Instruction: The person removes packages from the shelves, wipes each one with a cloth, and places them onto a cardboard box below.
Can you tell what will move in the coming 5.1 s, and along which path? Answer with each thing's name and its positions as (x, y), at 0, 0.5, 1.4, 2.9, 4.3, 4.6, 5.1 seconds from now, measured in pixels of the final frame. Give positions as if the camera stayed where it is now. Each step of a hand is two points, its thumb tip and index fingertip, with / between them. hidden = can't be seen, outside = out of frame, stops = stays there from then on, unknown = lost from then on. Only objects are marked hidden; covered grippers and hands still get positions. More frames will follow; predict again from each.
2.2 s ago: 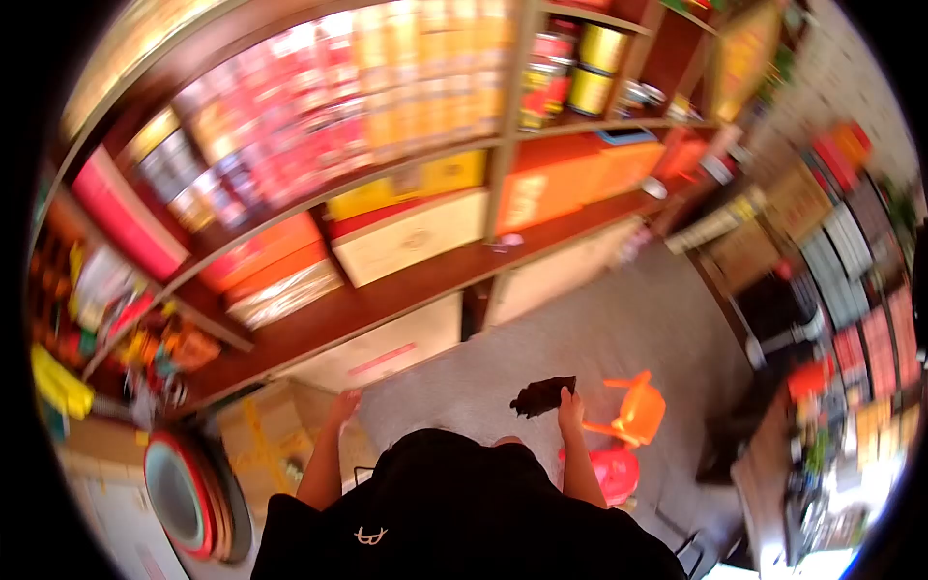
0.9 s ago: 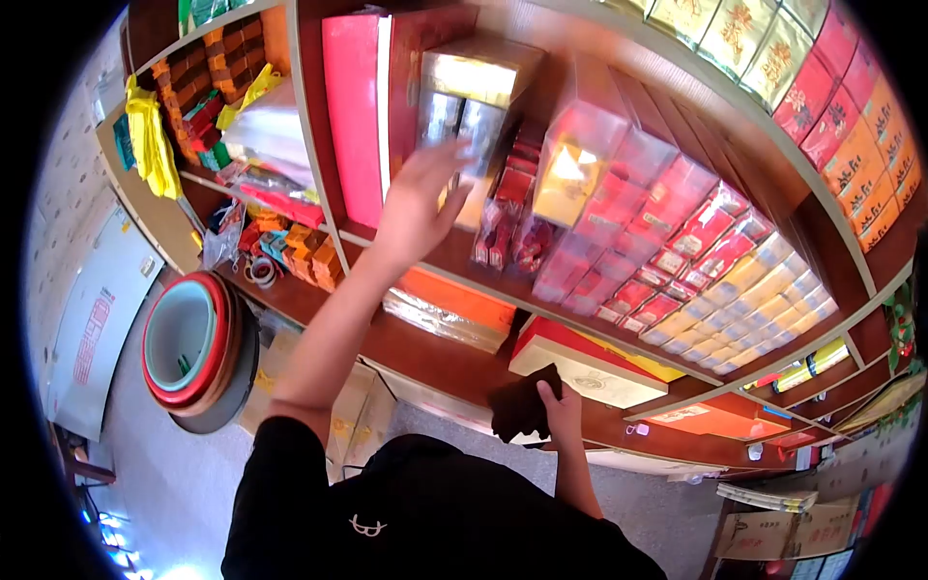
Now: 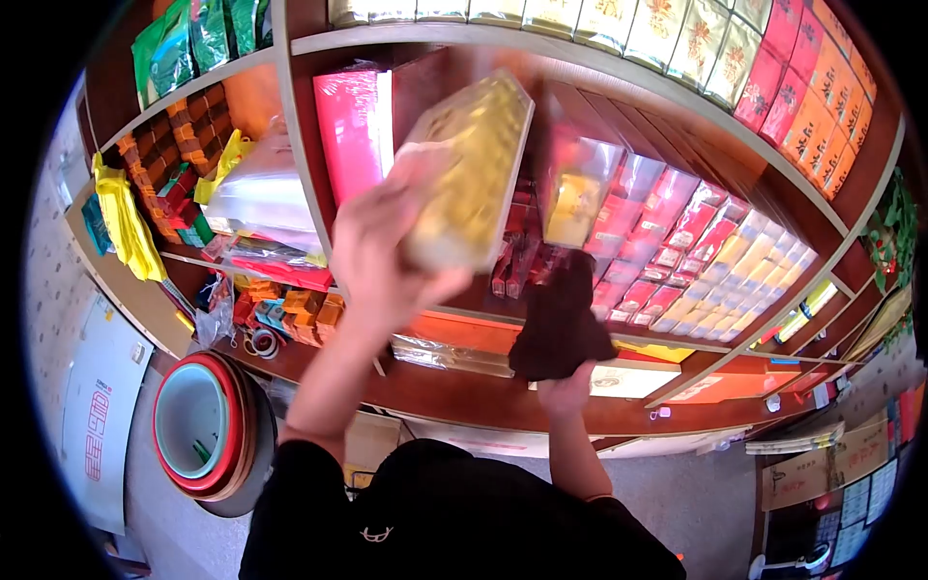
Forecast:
dark brown cloth: (560, 325) (450, 312) (535, 343) (446, 409) (524, 353) (512, 226) (506, 151)
small clear box of gold sachets: (464, 171) (384, 339) (426, 359) (414, 302) (459, 259) (464, 137) (460, 107)
left hand: (466, 246)/(418, 197) (351, 411)/(319, 369) (328, 389)/(353, 348) (395, 431)/(420, 339) (402, 331)/(411, 250) (444, 209)/(415, 135) (352, 178)/(355, 125)
right hand: (589, 344)/(561, 309) (401, 393)/(394, 349) (529, 361)/(484, 324) (403, 446)/(400, 392) (502, 357)/(525, 319) (504, 225)/(517, 210) (493, 159)/(526, 127)

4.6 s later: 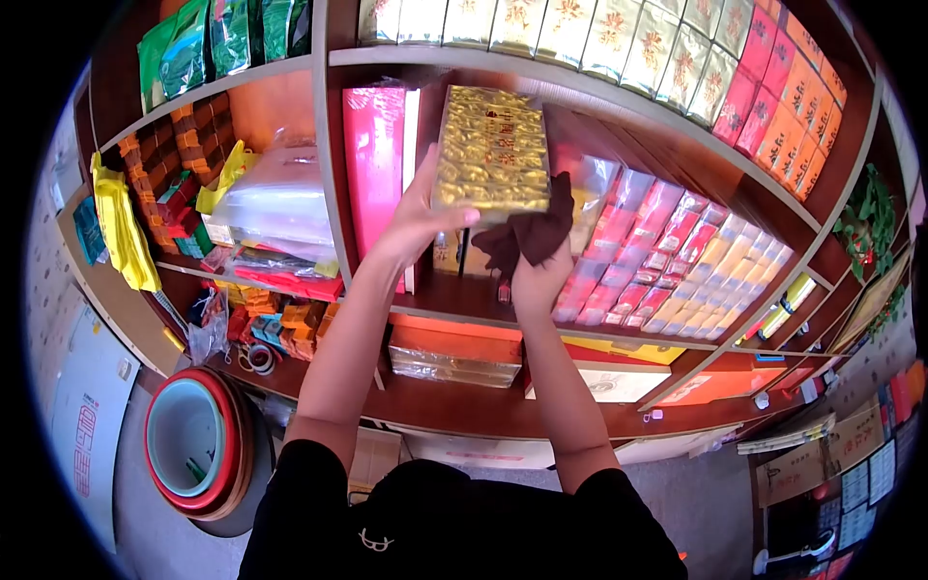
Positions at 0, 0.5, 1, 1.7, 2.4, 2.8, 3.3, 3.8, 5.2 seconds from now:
dark brown cloth: (528, 232) (517, 167) (526, 201) (629, 105) (589, 88) (590, 86) (671, 143) (746, 403) (689, 480)
small clear box of gold sachets: (493, 152) (483, 128) (495, 141) stops
large clear box of gold pouches: hidden hidden hidden outside outside outside outside (712, 264) (694, 420)
left hand: (477, 214)/(439, 150) (429, 175)/(424, 132) unknown
right hand: (521, 232)/(532, 218) (505, 174)/(536, 146) (520, 216)/(544, 176) (613, 116)/(643, 77) (602, 106)/(605, 72) (601, 107)/(609, 69) (662, 132)/(642, 116) (774, 343)/(761, 313) (668, 488)/(719, 446)

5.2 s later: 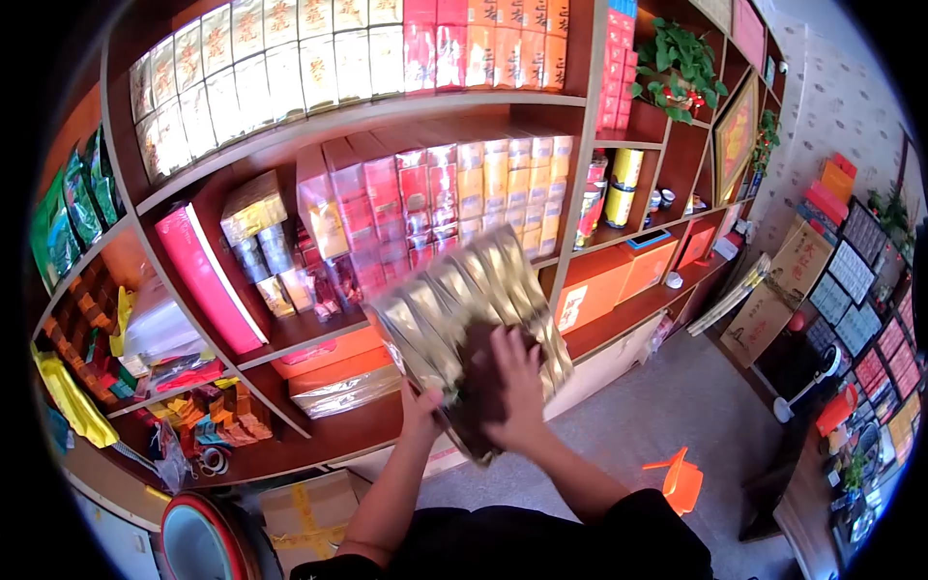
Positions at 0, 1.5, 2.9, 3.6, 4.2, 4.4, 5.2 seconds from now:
dark brown cloth: (486, 384) (504, 370) (399, 420) (302, 362) (258, 340) (295, 399) (311, 466)
large clear box of gold pouches: (467, 331) (365, 351) (365, 356) (343, 426) (274, 459) (241, 462) (222, 515)
left hand: (444, 396)/(440, 354) (311, 407)/(342, 364) (361, 413)/(326, 371) (331, 479)/(288, 422) (287, 519)/(238, 470) (258, 528)/(214, 490) (234, 556)/(214, 545)
right hand: (479, 400)/(487, 342) (495, 354)/(479, 335) (402, 430)/(370, 375) (304, 378)/(257, 330) (238, 346)/(244, 314) (269, 394)/(277, 390) (307, 475)/(294, 453)

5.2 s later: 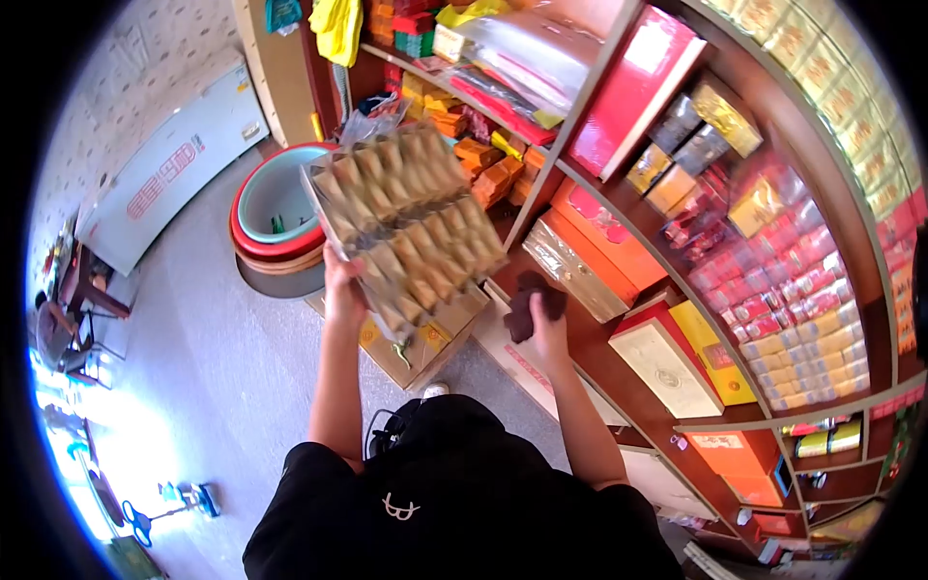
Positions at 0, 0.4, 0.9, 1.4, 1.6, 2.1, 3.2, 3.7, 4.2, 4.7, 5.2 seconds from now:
dark brown cloth: (532, 304) (534, 329) (508, 306) (484, 288) (489, 285) (503, 280) (431, 267) (498, 247) (695, 187) (775, 229) (766, 249)
large clear box of gold pouches: (403, 228) (385, 271) (404, 257) stops
small green toy dinosaur: (402, 349) (402, 349) (402, 349) (402, 349) (403, 341) (461, 223) (487, 227) stops
left hand: (360, 265)/(349, 230) (362, 282)/(355, 282) (388, 268)/(382, 267) (412, 334)/(390, 322) (408, 343)/(395, 328) (465, 217)/(456, 220) (411, 280)/(411, 266) (499, 206)/(490, 204) (672, 83)/(681, 64) unknown
right hand: (521, 305)/(533, 277) (540, 333)/(542, 320) (545, 303)/(527, 293) (512, 282)/(502, 278) (516, 280)/(505, 275) (507, 281)/(512, 273) (450, 275)/(439, 259) (548, 226)/(499, 226) (727, 200)/(704, 173) (795, 246)/(789, 224) (786, 263)/(782, 245)

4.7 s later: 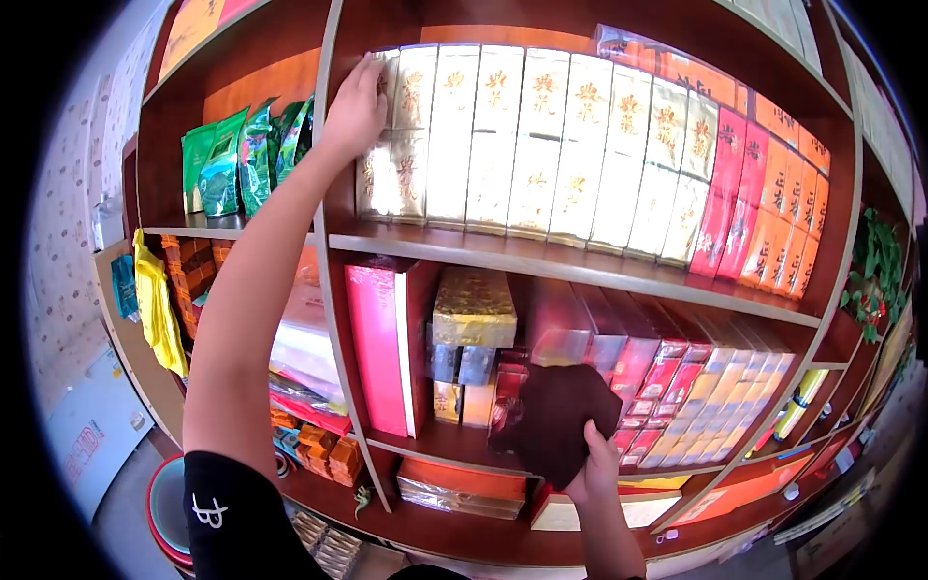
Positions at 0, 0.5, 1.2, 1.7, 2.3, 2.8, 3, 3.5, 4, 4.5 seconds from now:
dark brown cloth: (558, 420) (565, 437) (515, 461) (479, 479) (307, 507) (337, 534) (374, 454) (371, 479) (412, 482) (405, 487)
large clear box of gold pouches: (377, 138) (366, 137) (332, 158) (330, 174) (286, 413) (344, 480) (375, 524) (369, 506) (328, 486) (319, 471)
left hand: (381, 96)/(380, 62) (386, 71)/(368, 31) (321, 31)/outside (328, 127)/(275, 85) (238, 511)/(225, 464) (287, 523)/(298, 506) (322, 543)/(326, 518) (317, 535)/(322, 517) (277, 522)/(290, 504) (275, 519)/(284, 499)
right hand: (587, 421)/(576, 396) (592, 435)/(584, 414) (544, 454)/(532, 433) (506, 474)/(493, 451) (304, 573)/(275, 527) (336, 567)/(314, 543) (355, 485)/(353, 449) (352, 510)/(355, 475) (399, 509)/(401, 482) (385, 500)/(410, 471)

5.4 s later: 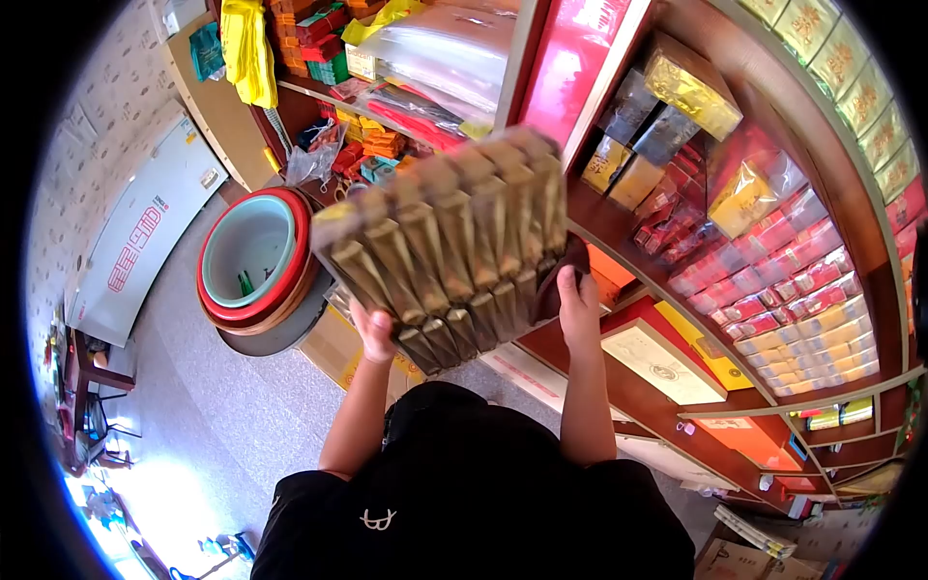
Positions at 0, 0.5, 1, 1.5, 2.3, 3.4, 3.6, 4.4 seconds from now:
dark brown cloth: (563, 278) (521, 297) (613, 259) (584, 329) (474, 309) (426, 303) (484, 233) (411, 322)
large clear box of gold pouches: (442, 249) (529, 297) (510, 313) (506, 292) (453, 320) (407, 302) (386, 311) (346, 261)
left hand: (376, 318)/(371, 264) (475, 360)/(457, 309) (451, 369)/(440, 317) (407, 299)/(439, 276) (414, 375)/(408, 312) (358, 357)/(358, 307) (340, 373)/(343, 324) (339, 296)/(322, 287)
right hand: (561, 266)/(554, 264) (493, 331)/(497, 284) (602, 285)/(605, 252) (547, 369)/(593, 323) (445, 377)/(455, 309) (397, 368)/(399, 300) (448, 258)/(473, 223) (399, 289)/(401, 297)

